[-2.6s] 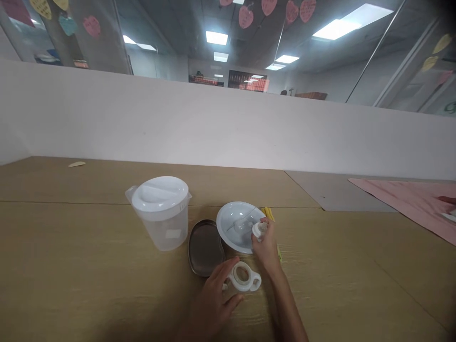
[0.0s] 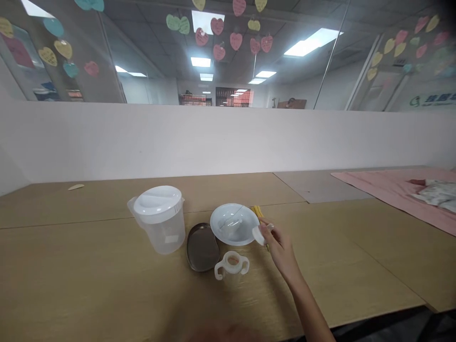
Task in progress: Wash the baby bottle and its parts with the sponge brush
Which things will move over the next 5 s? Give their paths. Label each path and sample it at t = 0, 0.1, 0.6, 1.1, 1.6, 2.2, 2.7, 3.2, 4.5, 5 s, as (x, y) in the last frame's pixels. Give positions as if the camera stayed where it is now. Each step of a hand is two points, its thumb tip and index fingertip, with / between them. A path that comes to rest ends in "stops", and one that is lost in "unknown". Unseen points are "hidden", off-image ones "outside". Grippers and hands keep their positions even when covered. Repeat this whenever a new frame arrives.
translucent lidded pitcher: (160, 219) (160, 219) (160, 219) (160, 219) (160, 219) (160, 219) (160, 219) (160, 219) (192, 201) (202, 201)
white bottle screw ring: (259, 235) (252, 233) (236, 216) (226, 204) (225, 198) (232, 214) (233, 231) (233, 222) (229, 209) (229, 209)
clear silicone nipple: hidden hidden hidden hidden (229, 200) (250, 195) (241, 215) (242, 216) (239, 219) (239, 219)
right hand: (262, 225)/(257, 219) (255, 227)/(249, 221) (235, 211)/(237, 225) (228, 194)/(234, 208) (231, 186)/(238, 204) (249, 196)/(249, 197) (245, 221)/(243, 218) (242, 223)/(243, 216) (251, 208)/(252, 207) (252, 207)/(253, 206)

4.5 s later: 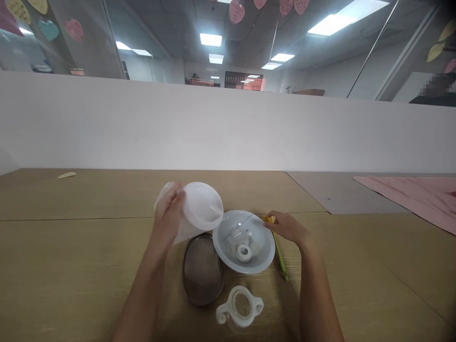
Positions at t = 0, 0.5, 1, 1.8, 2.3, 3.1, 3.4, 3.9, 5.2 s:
translucent lidded pitcher: (191, 211) (204, 213) (198, 213) (200, 213) (195, 214) (208, 257) (204, 250) (206, 256) (205, 256)
left hand: (181, 190)/(182, 185) (212, 200)/(206, 187) (213, 201)/(206, 187) (213, 201)/(206, 188) (211, 201)/(204, 188) (217, 253)/(205, 219) (227, 256)/(218, 220) stops
right hand: (266, 224)/(266, 222) (267, 223)/(268, 220) (268, 222)/(269, 219) (270, 222)/(271, 218) (271, 221)/(272, 219) (278, 221)/(280, 216) stops

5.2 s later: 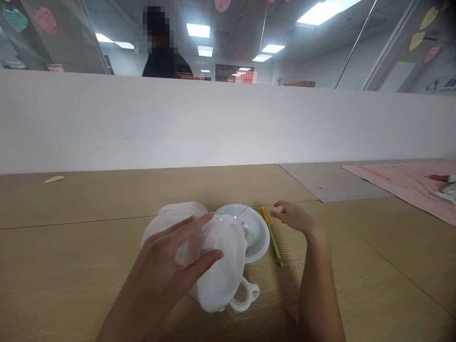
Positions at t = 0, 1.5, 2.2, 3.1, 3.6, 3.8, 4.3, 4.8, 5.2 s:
translucent lidded pitcher: (198, 249) (143, 216) (147, 217) (148, 212) stops
yellow sponge brush with green handle: (272, 235) (272, 235) (272, 235) (272, 235) (272, 235) (271, 231) (270, 231) (281, 218) (274, 198)
bottle straw with disc and weighted ball: hidden hidden hidden hidden hidden hidden hidden (232, 233) (227, 223)
left hand: (220, 245)/(212, 216) (111, 200)/(100, 195) (115, 198)/(105, 196) unknown
right hand: (272, 212)/(274, 208) (274, 213)/(277, 213) (275, 212)/(278, 214) (275, 217)/(279, 222) (272, 228)/(273, 227) (270, 230)/(270, 228) (268, 230)/(267, 229) (277, 219)/(278, 222) (271, 200)/(271, 208)

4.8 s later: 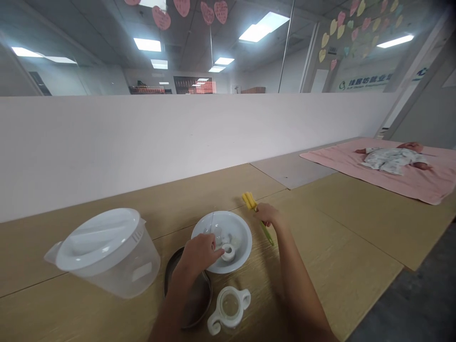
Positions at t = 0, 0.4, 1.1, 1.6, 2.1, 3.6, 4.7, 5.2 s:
yellow sponge brush with green handle: (259, 217) (247, 201) (220, 219) (231, 214) (230, 214) (218, 213) (233, 200) (238, 223)
bottle straw with disc and weighted ball: (216, 247) (208, 238) (185, 217) (190, 215) (199, 215) (191, 221) hidden hidden
left hand: (220, 250)/(215, 252) (210, 246)/(210, 241) (186, 214)/(189, 211) (188, 213)/(193, 212) (203, 216)/(202, 214) (199, 218)/(199, 219) unknown
right hand: (256, 218)/(258, 221) (246, 203)/(248, 210) (226, 222)/(230, 232) (237, 217)/(244, 227) (241, 219)/(239, 229) (230, 216)/(221, 217) (243, 205)/(239, 204) (249, 220)/(246, 227)

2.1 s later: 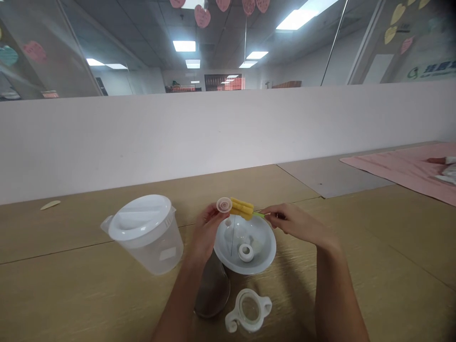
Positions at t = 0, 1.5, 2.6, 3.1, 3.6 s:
yellow sponge brush with green handle: (256, 213) (245, 210) (261, 199) (262, 223) (253, 234)
bottle straw with disc and weighted ball: (225, 209) (217, 213) hidden hidden (197, 285)
right hand: (268, 220)/(264, 230) (258, 214)/(247, 214) (272, 205)/(266, 204) (274, 222)/(270, 229) (264, 230)/(257, 234)

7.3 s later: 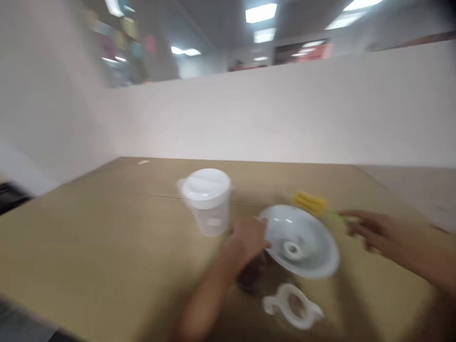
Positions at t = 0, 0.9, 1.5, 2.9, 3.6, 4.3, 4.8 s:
yellow sponge brush with green handle: (328, 211) (339, 208) (326, 211) (326, 211) (355, 213) (341, 221) (318, 239)
clear silicone nipple: hidden (303, 238) (279, 197) (287, 206) (258, 241) (255, 255) (255, 255)
left hand: (270, 250)/(266, 232) (304, 241)/(308, 241) (280, 193)/(281, 193) (285, 203)/(285, 205) (254, 236)/(260, 242) (263, 237)/(262, 232) (285, 243)/(288, 242)
right hand: (344, 220)/(334, 216) (361, 220)/(344, 210) (354, 218)/(333, 212) (347, 220)/(326, 220) (376, 226)/(368, 215) (363, 224)/(348, 209) (331, 238)/(315, 223)

